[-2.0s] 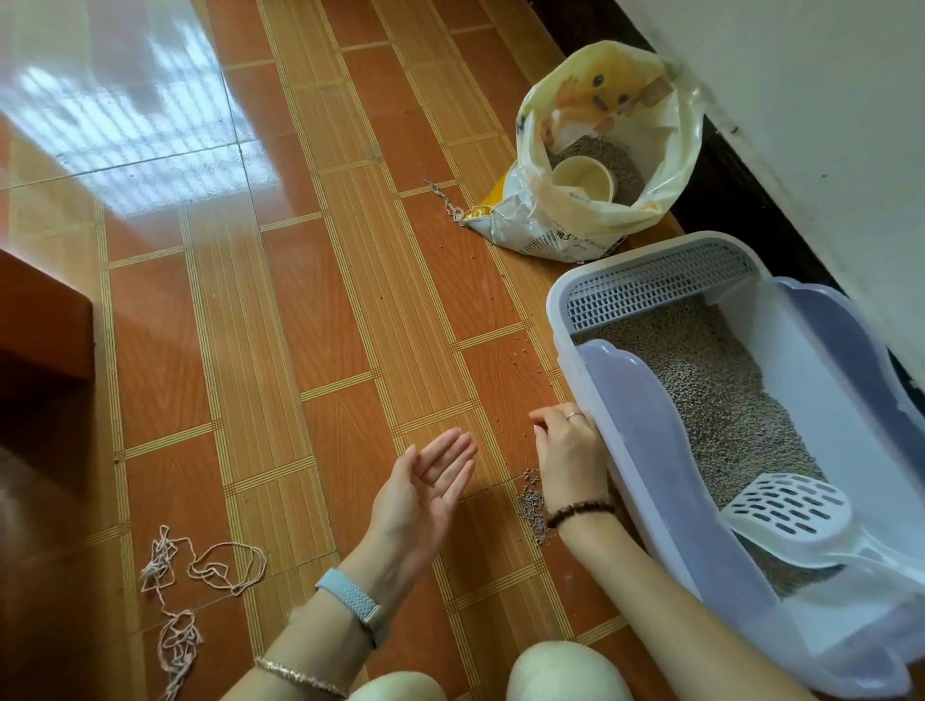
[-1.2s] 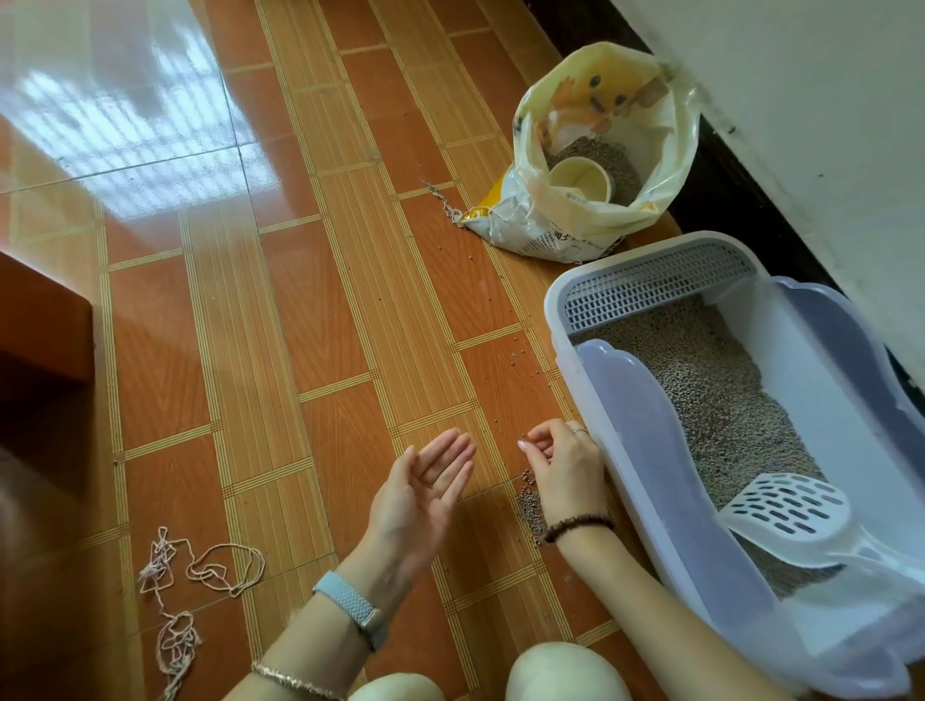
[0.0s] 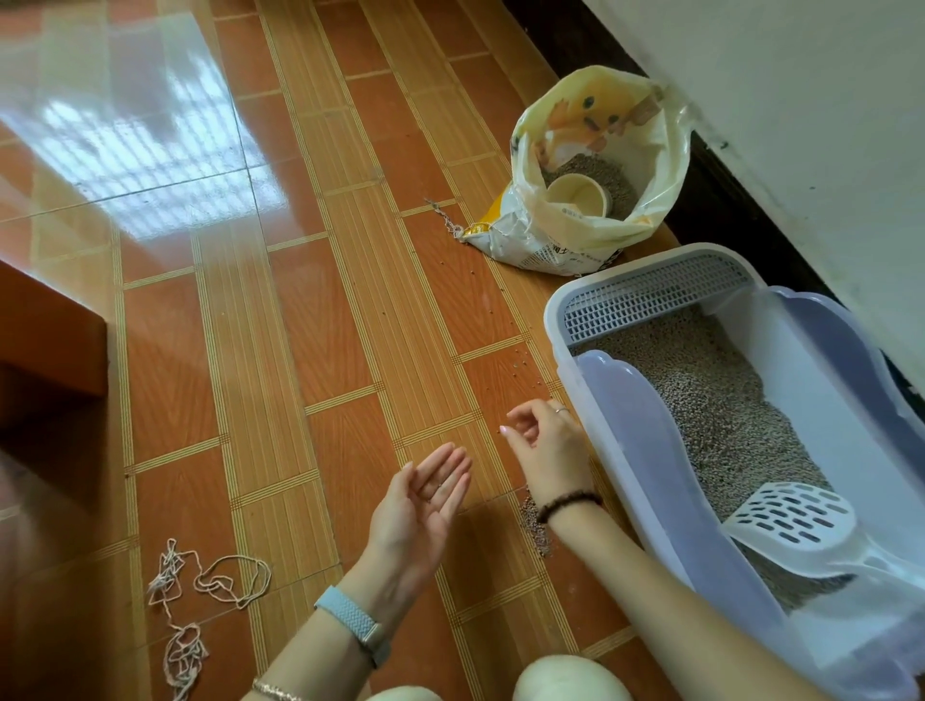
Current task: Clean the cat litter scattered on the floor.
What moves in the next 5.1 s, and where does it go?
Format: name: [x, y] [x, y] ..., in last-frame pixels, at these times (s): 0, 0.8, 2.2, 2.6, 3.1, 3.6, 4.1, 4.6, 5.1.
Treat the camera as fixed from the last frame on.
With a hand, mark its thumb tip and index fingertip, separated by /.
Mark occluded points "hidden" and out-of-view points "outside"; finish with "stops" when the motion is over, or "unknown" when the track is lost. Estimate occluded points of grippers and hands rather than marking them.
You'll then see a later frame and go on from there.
small bunch of grey cat litter pellets: hidden hidden [451, 468] [437, 430] [411, 427] [415, 426] [423, 425] [402, 339] [406, 351]
left hand: [416, 469]/[456, 456] [411, 468]/[451, 455] [434, 446]/[475, 436] [422, 413]/[461, 401] [397, 412]/[433, 396] [400, 409]/[440, 396] [411, 405]/[450, 391] [389, 319]/[425, 307] [395, 332]/[430, 319]
right hand: [504, 426]/[511, 417] [500, 425]/[503, 426] [458, 462]/[465, 461] [513, 398]/[512, 380] [517, 372]/[510, 358] [487, 381]/[486, 362] [430, 421]/[429, 407] [489, 307]/[491, 290] [491, 305]/[493, 295]

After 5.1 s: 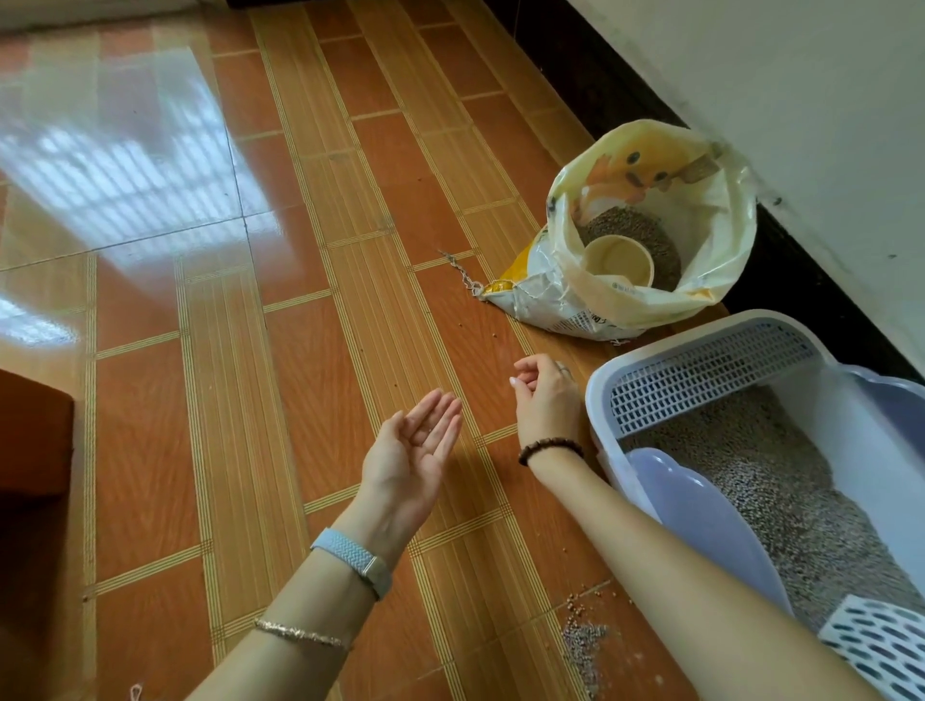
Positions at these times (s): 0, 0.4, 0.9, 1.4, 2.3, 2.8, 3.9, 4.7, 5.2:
small bunch of grey cat litter pellets: [423, 438] [427, 444] [435, 458] outside hidden hidden hidden hidden hidden
left hand: [411, 415]/[451, 399] [413, 422]/[453, 405] [418, 435]/[460, 413] outside unknown
right hand: [517, 376]/[519, 364] [489, 381]/[486, 370] [481, 422]/[462, 411] unknown

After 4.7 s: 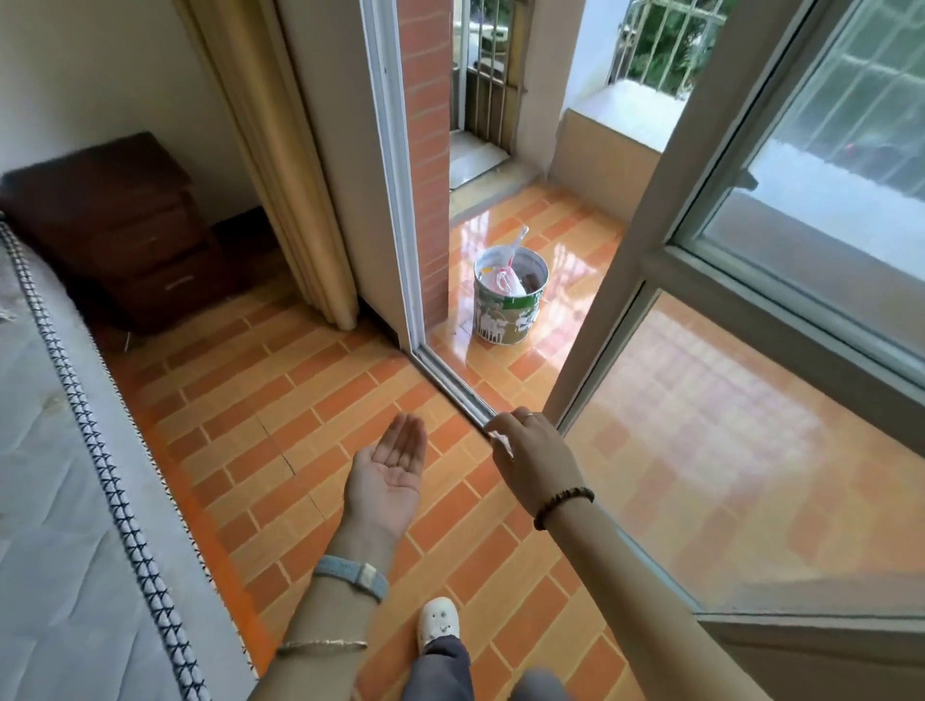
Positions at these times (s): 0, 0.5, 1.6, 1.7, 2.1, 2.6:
small bunch of grey cat litter pellets: [396, 461] [416, 304] [458, 159] [463, 154] [495, 149] [507, 178]
left hand: [382, 440]/[412, 419] [407, 288]/[430, 274] [455, 150]/[473, 142] [461, 147]/[478, 137] [493, 144]/[508, 133] [505, 174]/[516, 167]
right hand: [496, 435]/[488, 424] [483, 301]/[478, 296] [511, 160]/[511, 161] [518, 158]/[519, 158] [555, 160]/[555, 161] [556, 173]/[554, 175]

